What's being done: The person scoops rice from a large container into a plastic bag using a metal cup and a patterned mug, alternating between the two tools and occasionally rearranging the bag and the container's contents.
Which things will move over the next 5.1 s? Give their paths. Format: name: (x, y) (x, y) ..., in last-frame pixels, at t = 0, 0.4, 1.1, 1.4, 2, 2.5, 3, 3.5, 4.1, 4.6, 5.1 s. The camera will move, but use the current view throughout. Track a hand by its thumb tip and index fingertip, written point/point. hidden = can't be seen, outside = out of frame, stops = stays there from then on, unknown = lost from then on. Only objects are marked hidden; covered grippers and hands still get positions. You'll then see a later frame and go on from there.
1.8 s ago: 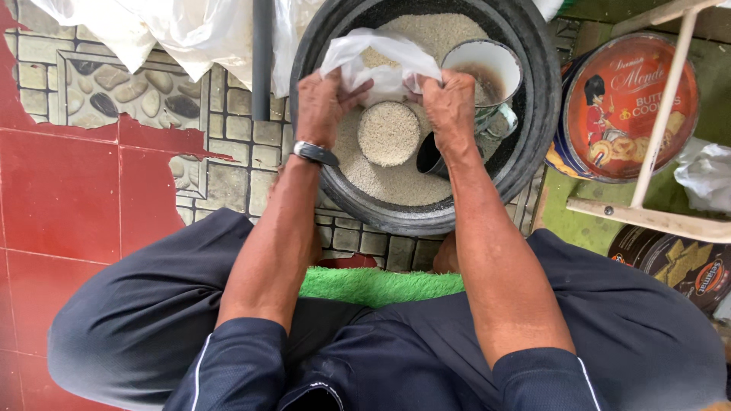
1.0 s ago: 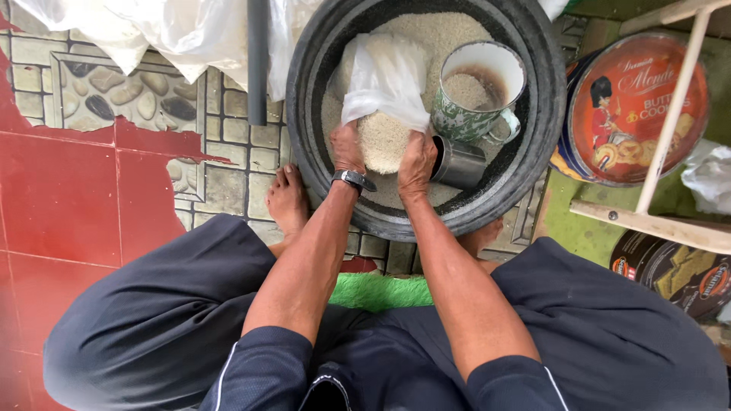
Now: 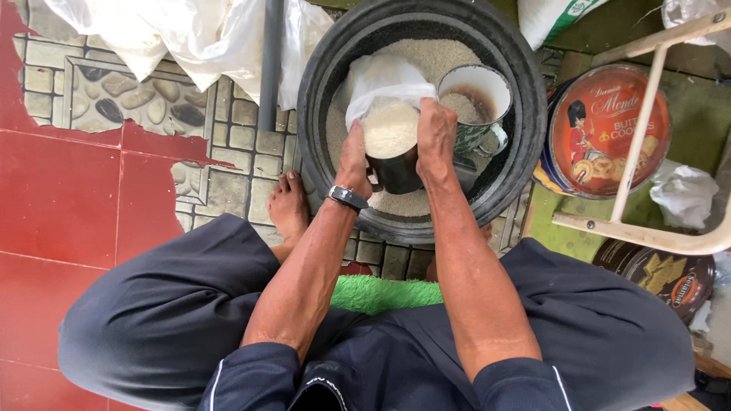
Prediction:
translucent white plastic bag: (385, 82) (381, 83) (382, 81) (387, 81) (388, 86) (392, 83) (396, 83) (394, 85) (405, 87) (397, 85) (398, 85)
large metal measuring cup: (393, 148) (394, 147) (404, 143) (413, 138) (438, 130) (447, 120) (442, 122) (455, 106) (485, 79) (494, 71) (492, 61)
left hand: (361, 118)/(368, 130) (354, 115)/(365, 137) (368, 108)/(376, 133) (378, 119)/(389, 136) (399, 108)/(424, 129) (406, 115)/(424, 129) (407, 115)/(423, 123) (402, 117)/(419, 133) (393, 119)/(400, 135) (385, 126)/(387, 142) (366, 120)/(372, 127)
right hand: (424, 102)/(412, 111) (404, 104)/(390, 112) (434, 89)/(424, 111) (434, 83)/(427, 111) (438, 70)/(440, 96) (448, 52)/(446, 79) (423, 77)/(476, 99) (454, 85)/(494, 84) (474, 65)/(525, 51) (467, 64)/(518, 39) (455, 61)/(506, 22)

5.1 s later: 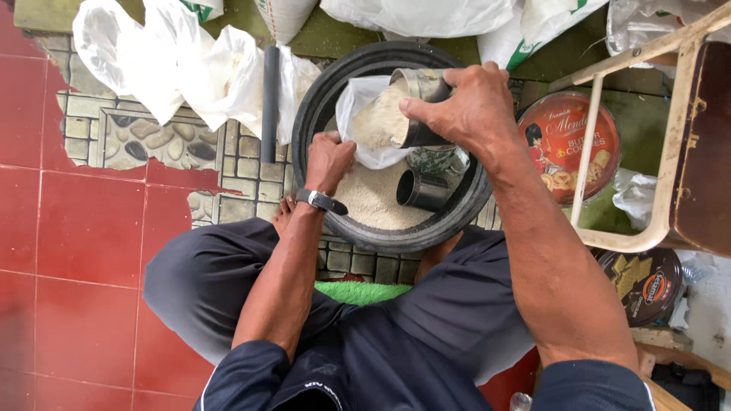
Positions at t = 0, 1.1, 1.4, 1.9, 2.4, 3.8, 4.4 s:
translucent white plastic bag: (370, 121) (372, 111) (361, 118) (358, 112) (344, 122) (353, 119) (351, 115)
large metal measuring cup: (425, 107) (433, 92) (424, 93) (424, 82) (413, 82) (417, 73) (415, 61)
left hand: (346, 150)/(351, 156) (360, 78)/(337, 77) (322, 118)/(329, 128) (333, 121)/(334, 132) (325, 119)/(334, 135) (336, 126)/(338, 139) (338, 125)/(335, 141)
right hand: (401, 107)/(443, 74) (405, 97)/(437, 86) (398, 99)/(434, 75) (394, 94)/(436, 67) (385, 95)/(425, 58) (386, 96)/(428, 55) (382, 100)/(426, 48)

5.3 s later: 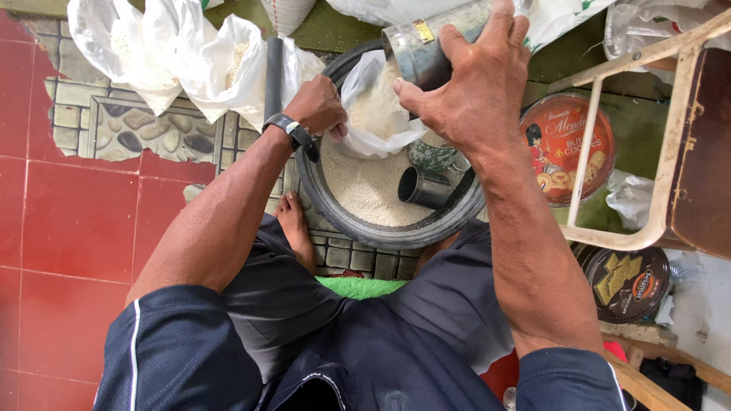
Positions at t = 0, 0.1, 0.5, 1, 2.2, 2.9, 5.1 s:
left hand: (337, 118)/(344, 128) (340, 116)/(343, 127) (342, 106)/(340, 124) (346, 104)/(340, 120) (346, 109)/(340, 130) (314, 97)/(317, 111) (292, 105)/(297, 114)
right hand: (396, 86)/(446, 42) (394, 88)/(444, 33) (393, 87)/(442, 33) (395, 84)/(446, 35) (393, 80)/(436, 6) (392, 76)/(435, 6) unknown

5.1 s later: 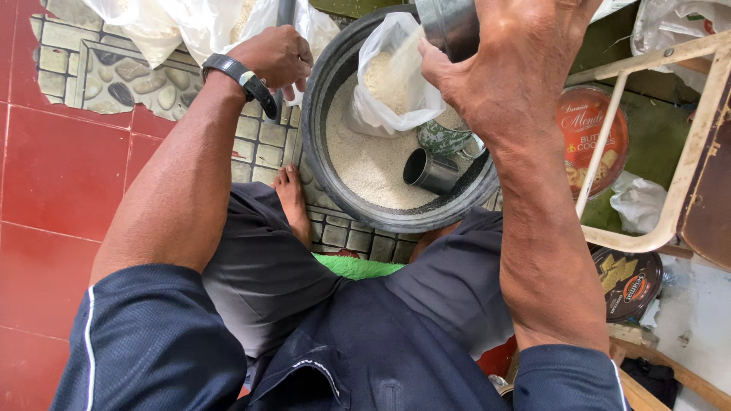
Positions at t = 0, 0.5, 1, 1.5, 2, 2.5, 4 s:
translucent white plastic bag: (394, 80) (394, 80) (394, 80) (394, 80) (403, 70) (389, 75) (424, 71)
large metal measuring cup: hidden hidden (454, 24) (371, 165) (378, 163) stops
left hand: (305, 69)/(310, 80) (307, 68)/(309, 79) (311, 55)/(313, 67) (321, 37)/(313, 59) (387, 66)/(359, 94) (350, 75)/(338, 81) (406, 98)/(408, 96)

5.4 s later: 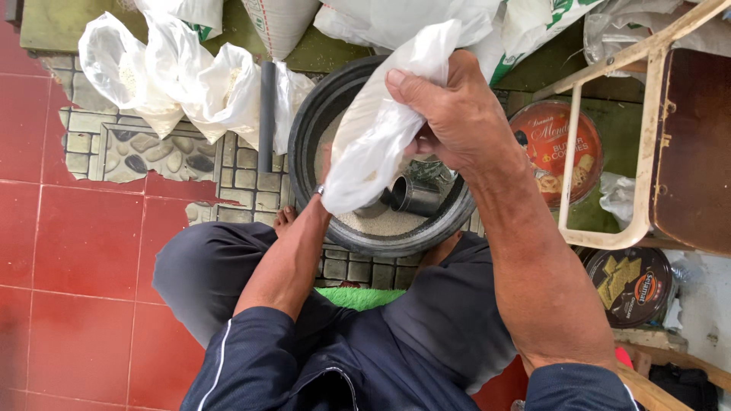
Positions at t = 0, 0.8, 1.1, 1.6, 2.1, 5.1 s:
translucent white plastic bag: (383, 120) (390, 182) (399, 176) (396, 140) (392, 124) hidden
left hand: (384, 144)/(380, 138) (391, 94)/(396, 101) (394, 112)/(397, 126) (381, 147)/(376, 165) (386, 137)/(354, 70) (148, 111)/(162, 91)
right hand: (386, 74)/(396, 105) (384, 148)/(386, 166) (384, 140)/(397, 163) (403, 81)/(425, 115) (397, 65)/(434, 97) (408, 166)/(410, 163)

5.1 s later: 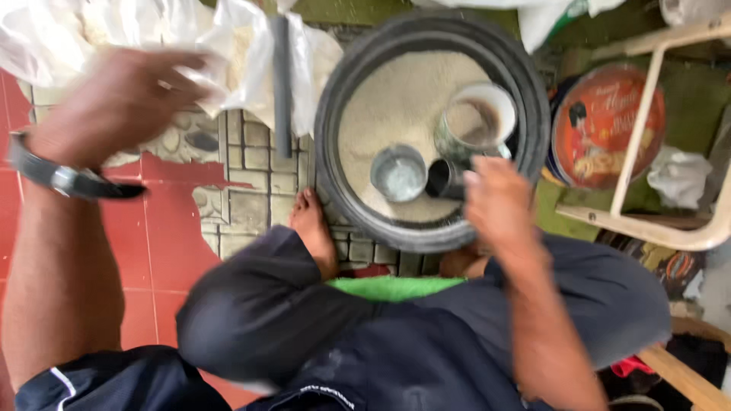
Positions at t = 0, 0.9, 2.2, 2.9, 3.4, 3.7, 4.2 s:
large metal measuring cup: (399, 174) (391, 113) (397, 109) stops
small dark metal cup: (445, 179) (445, 179) (443, 133) (379, 139) (358, 145) (365, 147) (365, 147)
green patterned enamel mug: (475, 121) (475, 121) (475, 121) (475, 121) (475, 154) (466, 155) (476, 104)
left hand: (180, 104)/(196, 79) (366, 149)/(350, 137) (331, 129)/(311, 111) (361, 135)/(352, 142) (360, 162)/(361, 166) (385, 183)/(387, 166) (395, 186)/(383, 191)
right hand: (469, 177)/(471, 174) (402, 136)/(401, 145) (429, 139)/(462, 126) (420, 148)/(422, 135) (477, 169)/(477, 183) (486, 150)/(484, 167) (459, 151)/(469, 159)

